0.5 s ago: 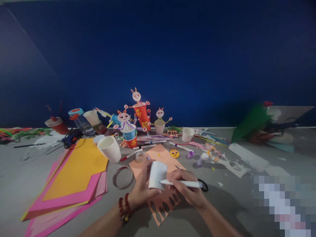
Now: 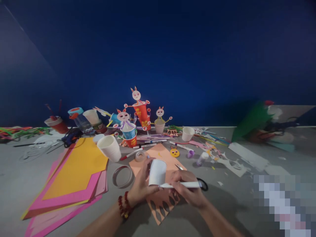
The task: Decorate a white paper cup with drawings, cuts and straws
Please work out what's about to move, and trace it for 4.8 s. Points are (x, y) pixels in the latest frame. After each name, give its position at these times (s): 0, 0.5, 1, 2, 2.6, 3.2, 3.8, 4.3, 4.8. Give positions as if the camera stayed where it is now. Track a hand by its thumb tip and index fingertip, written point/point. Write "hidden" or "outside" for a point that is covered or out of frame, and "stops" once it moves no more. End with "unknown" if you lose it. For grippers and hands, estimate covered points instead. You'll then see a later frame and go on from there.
left hand: (161, 190)/(154, 160) (161, 192)/(154, 161) (162, 192)/(155, 161) (163, 193)/(157, 163) (164, 192)/(158, 163) (165, 194)/(158, 163) stops
right hand: (171, 182)/(173, 193) (171, 183)/(172, 192) (172, 179)/(171, 188) (170, 180)/(171, 190) (171, 181)/(173, 192) (171, 179)/(172, 189) (171, 178)/(172, 188) (171, 178)/(172, 188) (171, 178)/(170, 186)

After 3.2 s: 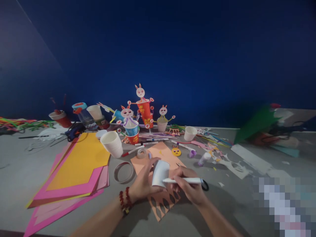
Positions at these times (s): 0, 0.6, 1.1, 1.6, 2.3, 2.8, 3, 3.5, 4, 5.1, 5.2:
white marker pen: (183, 180) (182, 179) (183, 179) (182, 180) (180, 177) (180, 187) (181, 181) (183, 181) (180, 186) (183, 182) (181, 182)
left hand: (167, 192)/(160, 161) (167, 192)/(161, 161) (167, 192)/(161, 161) (167, 192)/(162, 161) (167, 192)/(162, 162) (168, 192)/(163, 163) (168, 193)/(164, 164) (170, 196)/(165, 164) stops

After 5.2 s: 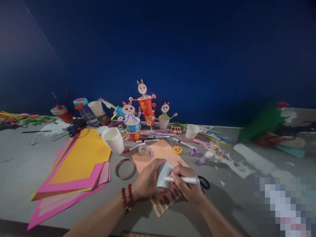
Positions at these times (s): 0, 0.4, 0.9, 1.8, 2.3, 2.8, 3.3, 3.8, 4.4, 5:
white marker pen: (182, 180) (179, 188) (180, 183) (180, 185) (182, 185) (183, 185) (184, 182) (187, 178) (185, 185) (188, 171)
left hand: (170, 194)/(167, 162) (170, 191)/(167, 163) (169, 190)/(167, 162) (168, 187)/(166, 161) (169, 187)/(166, 161) (169, 186)/(165, 160) (169, 190)/(164, 161) (169, 191)/(161, 160) (168, 188)/(161, 161) (167, 193)/(160, 159)
right hand: (173, 175)/(176, 186) (170, 181)/(175, 192) (170, 178)/(173, 189) (171, 179)/(174, 189) (171, 178)/(174, 189) (171, 179)/(176, 190) (174, 174)/(175, 184) (179, 171)/(178, 180) (175, 179)/(175, 189) (181, 166)/(178, 173)

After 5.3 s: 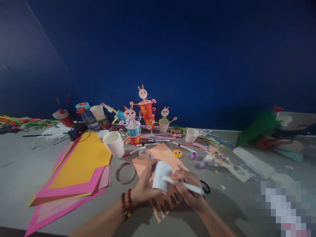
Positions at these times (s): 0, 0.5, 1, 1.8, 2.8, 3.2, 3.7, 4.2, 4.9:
small white paper cup: (162, 176) (157, 169) (163, 176) (159, 172) (161, 171) stops
white marker pen: (184, 185) (185, 168) (185, 170) (181, 170) (193, 163) (199, 160) (193, 161) (195, 165) (193, 170)
pale lavender marker cap: (152, 157) (152, 157) (152, 157) (152, 157) (152, 157) (152, 157) (157, 150) (163, 143) (178, 162)
left hand: (165, 197)/(159, 162) (152, 176)/(154, 155) (164, 189)/(160, 159) (161, 176)/(162, 166) (147, 163)/(155, 161) (145, 153)/(145, 148) (149, 157)/(152, 161) (163, 142)/(164, 140) (175, 158)/(172, 157)
right hand: (175, 180)/(173, 184) (176, 165)/(170, 158) (176, 166)/(171, 159) (173, 168)/(169, 158) (190, 158)/(188, 161) (200, 154)/(197, 160) (190, 155)/(188, 161) (193, 161)/(188, 163) (190, 166)/(184, 168)

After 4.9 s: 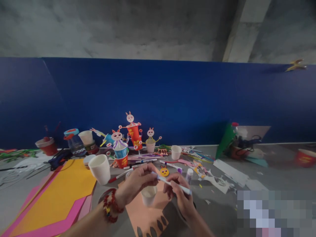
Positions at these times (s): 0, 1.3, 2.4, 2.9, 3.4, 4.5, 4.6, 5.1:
small white paper cup: (149, 194) (160, 185) (157, 184) (154, 190) (153, 192) (146, 185) (145, 186) (143, 189)
white marker pen: (175, 185) (153, 182) (120, 175) (122, 174) (125, 173) (120, 178) stops
left hand: (157, 174)/(156, 174) (141, 191)/(143, 192) (111, 181)/(112, 180) unknown
right hand: (171, 181)/(168, 184) (166, 180)/(162, 176) (162, 183)/(162, 187) (160, 188)/(160, 191) (160, 187)/(160, 190) (160, 182)/(159, 181) (160, 181)/(159, 182) (191, 161)/(188, 160)

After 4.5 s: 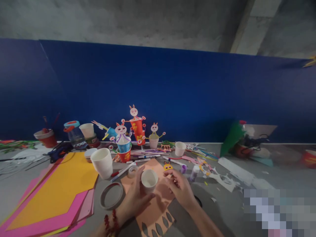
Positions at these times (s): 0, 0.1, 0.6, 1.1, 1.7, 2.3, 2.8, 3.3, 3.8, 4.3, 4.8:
small white paper cup: (149, 180) (148, 182) (146, 186) (145, 185) (143, 184) (148, 194) (153, 211) (148, 187) (142, 185) (146, 201) (144, 204)
black-handled scissors: (197, 201) (197, 201) (197, 201) (197, 201) (197, 201) (197, 201) (197, 201) (175, 202) (141, 206) (134, 190) (140, 178)
left hand: (151, 194)/(145, 169) (151, 189)/(145, 169) (143, 179)/(147, 173) unknown
right hand: (165, 179)/(163, 177) (165, 178)/(163, 179) (200, 158)/(196, 156) (154, 180)/(150, 178) (168, 192)/(164, 186) (162, 185)/(158, 177) (159, 190)/(153, 183) (186, 198)/(182, 196) (163, 185)/(163, 181) (158, 178)/(158, 171) (163, 175)/(163, 171)

